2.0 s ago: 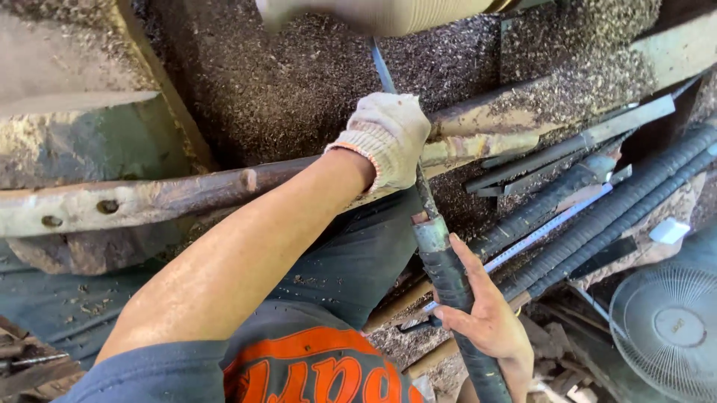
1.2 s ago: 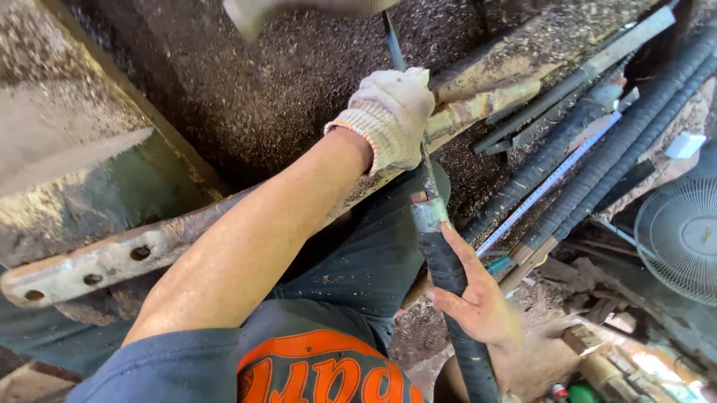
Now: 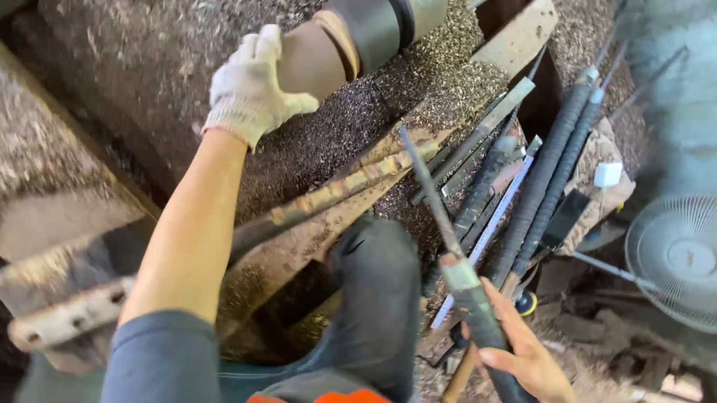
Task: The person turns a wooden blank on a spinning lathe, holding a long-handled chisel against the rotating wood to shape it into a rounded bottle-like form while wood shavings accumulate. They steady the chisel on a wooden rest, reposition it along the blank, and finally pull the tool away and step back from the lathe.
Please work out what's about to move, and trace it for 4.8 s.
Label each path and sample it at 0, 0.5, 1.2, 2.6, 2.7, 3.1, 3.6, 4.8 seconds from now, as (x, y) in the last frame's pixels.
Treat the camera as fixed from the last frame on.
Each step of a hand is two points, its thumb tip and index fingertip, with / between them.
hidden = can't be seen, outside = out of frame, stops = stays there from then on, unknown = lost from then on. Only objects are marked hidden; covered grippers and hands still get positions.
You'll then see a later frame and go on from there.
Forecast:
long chisel with black wrapped handle: (460, 275) (431, 230) (444, 202) (427, 183) (431, 186) (432, 194) (428, 199) (437, 193)
left hand: (315, 108)/(269, 28) (381, 170)/(389, 137) (384, 149)/(383, 139) (370, 138)/(364, 124) (372, 138)/(365, 123) (382, 148)/(376, 138) (384, 146)/(373, 116) (387, 143)/(381, 128)
right hand: (482, 359)/(481, 285) (467, 296)/(452, 221) (484, 273)/(459, 204) (471, 248)/(439, 193) (473, 251)/(442, 193) (466, 265)/(445, 203) (456, 271)/(441, 212) (474, 261)/(453, 204)

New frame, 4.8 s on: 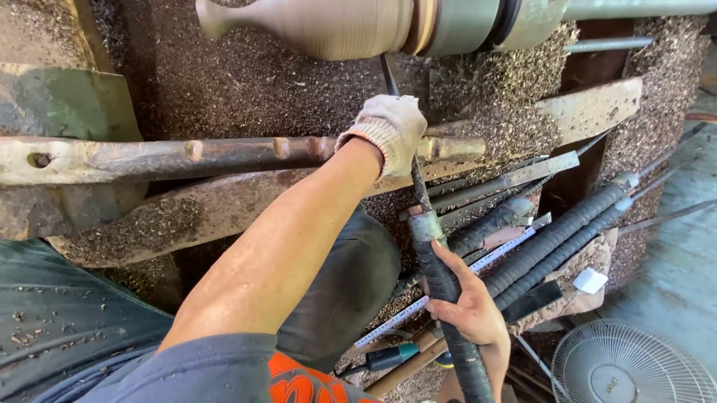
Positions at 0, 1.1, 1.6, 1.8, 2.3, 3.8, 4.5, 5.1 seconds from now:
left hand: (401, 154)/(402, 137) (401, 152)/(397, 135) (399, 155)/(398, 135) (397, 158)/(397, 135) (390, 167)/(387, 131) (392, 156)/(391, 137) stops
right hand: (427, 311)/(432, 246) (448, 304)/(443, 240) (430, 308)/(433, 245) (423, 310)/(428, 247) (412, 309)/(421, 248) (412, 310)/(420, 248) (433, 303)/(433, 241) (420, 306)/(426, 248)

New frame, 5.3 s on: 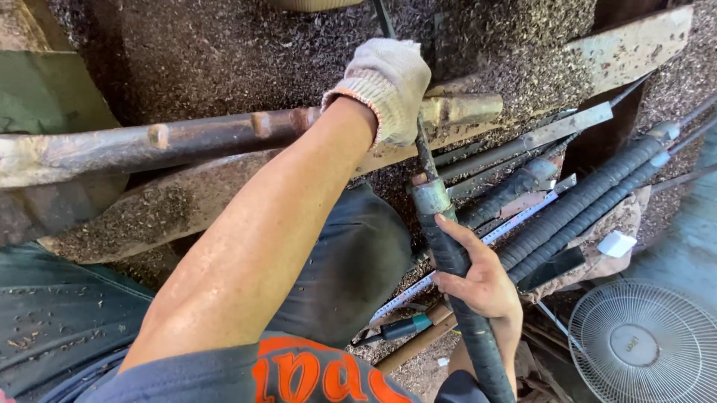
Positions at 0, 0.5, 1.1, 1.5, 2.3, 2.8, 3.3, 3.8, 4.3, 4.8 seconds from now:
long chisel with black wrapped handle: (431, 199) (422, 200) (422, 214) (415, 204) (408, 210) (419, 207) (419, 203) (407, 205) (427, 198) (424, 193)
left hand: (398, 125)/(392, 101) (398, 127)/(396, 97) (398, 100)/(413, 83) (374, 124)/(376, 105) (380, 126)/(373, 105) (383, 124)/(378, 107) (386, 123)/(384, 101) (379, 128)/(378, 98) (388, 118)/(381, 98) (387, 117)/(381, 93)
right hand: (433, 283)/(437, 221) (422, 285)/(428, 223) (430, 300)/(448, 223) (428, 294)/(437, 207) (409, 299)/(420, 228) (424, 293)/(431, 223) (428, 292)/(432, 222) (410, 289)/(417, 222) (442, 282)/(442, 217) (438, 280)/(440, 214)

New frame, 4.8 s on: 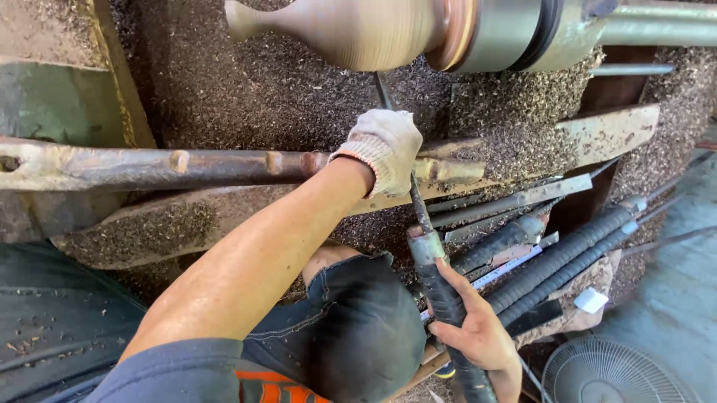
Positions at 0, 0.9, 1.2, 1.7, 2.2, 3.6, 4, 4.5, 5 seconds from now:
long chisel with black wrapped handle: (426, 247) (404, 252) (414, 253) (431, 250) (405, 252) (453, 252) (446, 251) (438, 254) (431, 254)
left hand: (400, 175)/(395, 153) (392, 168)/(393, 148) (394, 175)/(390, 155) (396, 173)/(391, 156) (388, 171)/(386, 152) (400, 167)/(404, 147) (401, 166)/(403, 148) (404, 167)/(405, 143) (402, 165)/(403, 129)
right hand: (432, 332)/(439, 267) (399, 333)/(413, 269) (416, 335)/(423, 271) (439, 335)/(445, 269) (405, 335)/(415, 273) (473, 342)/(470, 269) (464, 343)/(464, 273) (447, 341)/(455, 273) (435, 338)/(447, 274)

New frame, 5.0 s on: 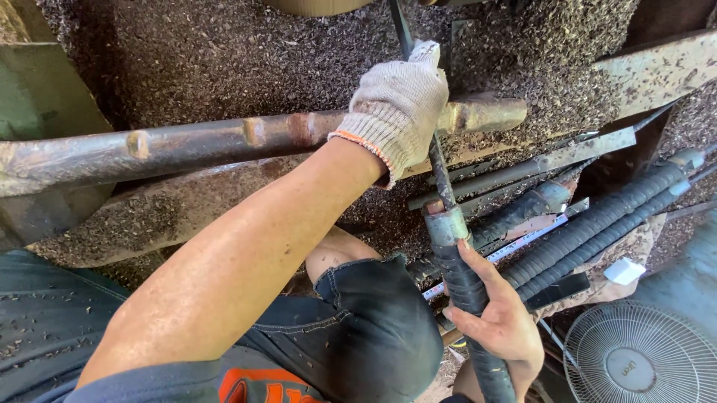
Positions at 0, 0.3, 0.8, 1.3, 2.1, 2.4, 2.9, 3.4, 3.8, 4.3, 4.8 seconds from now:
long chisel with black wrapped handle: (446, 226) (441, 227) (446, 228) (491, 213) (479, 218) (471, 221) (462, 222) (458, 223) (449, 223) (459, 223) (463, 224)
left hand: (414, 124)/(416, 80) (414, 121)/(416, 78) (428, 119)/(431, 94) (438, 125)/(429, 100) (435, 120)/(433, 91) (433, 115)/(433, 83) (428, 120)/(431, 77) (426, 121)/(431, 75) (428, 126)/(434, 68) (425, 134)/(430, 96) (431, 130)/(437, 85)
right hand: (448, 315)/(461, 247) (442, 315)/(455, 248) (443, 314)/(459, 247) (513, 302)/(505, 235) (492, 305)/(492, 241) (479, 306)/(483, 243) (465, 309)/(474, 245) (457, 308)/(469, 245) (445, 311)/(459, 249) (470, 315)/(475, 245) (472, 316)/(478, 247)

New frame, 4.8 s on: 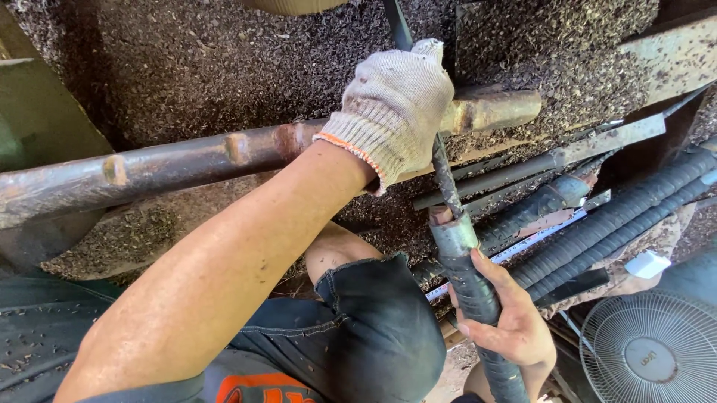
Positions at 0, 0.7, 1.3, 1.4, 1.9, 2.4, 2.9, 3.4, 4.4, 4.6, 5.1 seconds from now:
long chisel with black wrapped handle: (454, 236) (441, 236) (475, 234) (476, 234) (462, 234) (452, 237) (453, 236) (449, 235) (442, 296) (436, 282) (455, 247)
left hand: (415, 136)/(419, 85) (413, 136)/(418, 95) (424, 138)/(414, 104) (425, 137)/(415, 106) (422, 138)/(419, 93) (418, 144)/(418, 89) (418, 141)/(416, 99) (420, 140)/(418, 90) unknown
right hand: (467, 332)/(474, 256) (444, 330)/(457, 258) (493, 331)/(488, 259) (494, 330)/(489, 260) (474, 326)/(474, 259) (458, 323)/(462, 261) (459, 323)/(464, 260) (451, 323)/(457, 259) (431, 377)/(457, 321) (424, 360)/(462, 291) (445, 327)/(475, 256)

